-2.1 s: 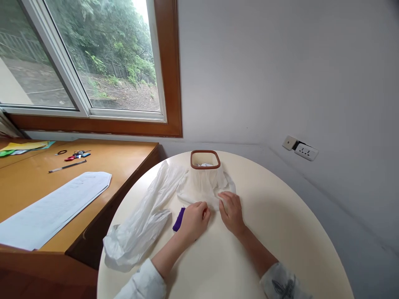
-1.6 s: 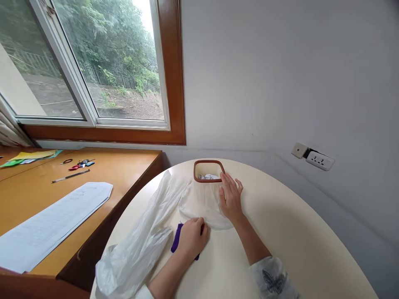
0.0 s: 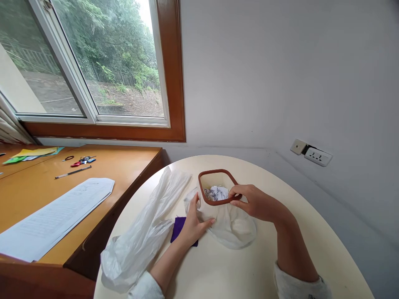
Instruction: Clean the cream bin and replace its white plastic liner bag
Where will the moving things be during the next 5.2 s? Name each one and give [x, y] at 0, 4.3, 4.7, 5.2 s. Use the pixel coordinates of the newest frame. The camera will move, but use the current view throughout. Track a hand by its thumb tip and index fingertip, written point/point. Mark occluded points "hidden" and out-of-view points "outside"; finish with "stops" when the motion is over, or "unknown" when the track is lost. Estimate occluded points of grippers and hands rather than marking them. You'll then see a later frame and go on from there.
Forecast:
cream plastic bin: [217, 202] hidden [222, 212] [222, 212]
brown bin rim ring: [219, 187] [288, 212] [294, 219] [294, 219]
right hand: [234, 200]/[231, 204] [302, 225]/[293, 220] [249, 225]/[248, 209] [254, 221]/[251, 214]

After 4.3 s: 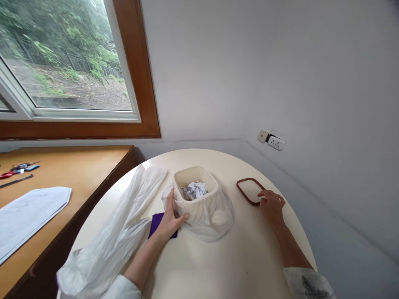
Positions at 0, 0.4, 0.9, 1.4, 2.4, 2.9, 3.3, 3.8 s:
white liner bag with paper scraps: hidden [199, 210] [203, 211] [204, 211] [203, 209] [204, 207] [207, 198] [206, 187]
right hand: [264, 200]/[258, 198] [223, 209]/[222, 195] [227, 205]/[225, 199] [231, 201]/[229, 198] [234, 197]/[231, 199] [235, 197]/[233, 202] [247, 187]/[239, 186] [248, 165]/[241, 165]

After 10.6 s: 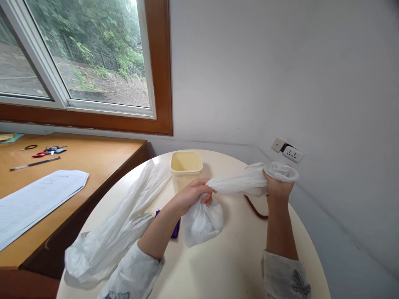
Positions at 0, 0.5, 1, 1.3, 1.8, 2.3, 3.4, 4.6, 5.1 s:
white liner bag with paper scraps: [204, 217] [189, 217] [185, 222] [186, 220] [184, 224] [183, 219] [179, 231] [198, 211] [204, 195]
left hand: [214, 191]/[214, 195] [207, 190]/[206, 198] [207, 196]/[208, 206] [205, 195]/[207, 199] [199, 210]/[208, 209] [200, 204]/[198, 216] [202, 218]/[203, 233] [204, 202]/[211, 195] [201, 175]/[203, 160]
right hand: [263, 169]/[284, 163] [263, 172]/[300, 162] [216, 211]/[214, 163] [213, 199]/[207, 200] [235, 200]/[233, 204] [244, 201]/[238, 203] [251, 190]/[243, 185] [213, 215]/[223, 216] [165, 239]/[169, 241]

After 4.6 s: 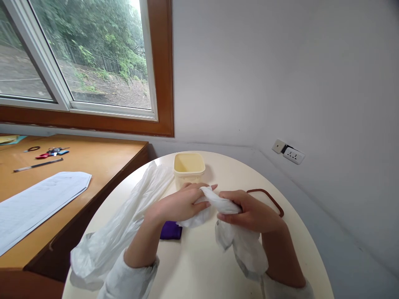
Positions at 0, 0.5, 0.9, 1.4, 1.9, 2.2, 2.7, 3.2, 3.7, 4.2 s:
white liner bag with paper scraps: [203, 212] [209, 196] [199, 236] [202, 216] [206, 206] [205, 202] [207, 202] [205, 207] [209, 202] [209, 207]
left hand: [209, 203]/[215, 196] [206, 176]/[207, 161] [213, 197]/[230, 195] [220, 191]/[220, 182] [214, 191]/[213, 187] [209, 189]/[207, 190] [202, 191]/[204, 192] [202, 196]/[206, 199] [212, 191]/[208, 199] [218, 196]/[206, 199]
right hand: [219, 216]/[228, 216] [171, 238]/[174, 241] unknown

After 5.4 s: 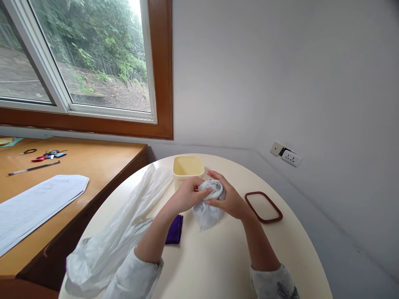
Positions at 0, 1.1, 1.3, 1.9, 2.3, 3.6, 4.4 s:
cream plastic bin: [188, 169] [188, 169] [188, 169] [188, 169] [188, 169] [205, 218] [213, 235]
white liner bag with paper scraps: [208, 208] [237, 168] [234, 170] [231, 178] stops
folded purple cloth: [175, 231] [175, 231] [175, 231] [175, 231] [175, 231] [218, 209] [194, 230]
left hand: [212, 188]/[208, 196] [195, 171]/[193, 171] [193, 170]/[191, 170] [188, 169]/[188, 169] [168, 167]/[170, 169] [196, 235]/[197, 236] [188, 257]/[192, 268]
right hand: [208, 200]/[208, 173] [243, 161]/[244, 160] [241, 164]/[242, 162] [235, 176]/[242, 167] [201, 214]/[196, 208] [222, 202]/[213, 191] [196, 238]/[191, 236]

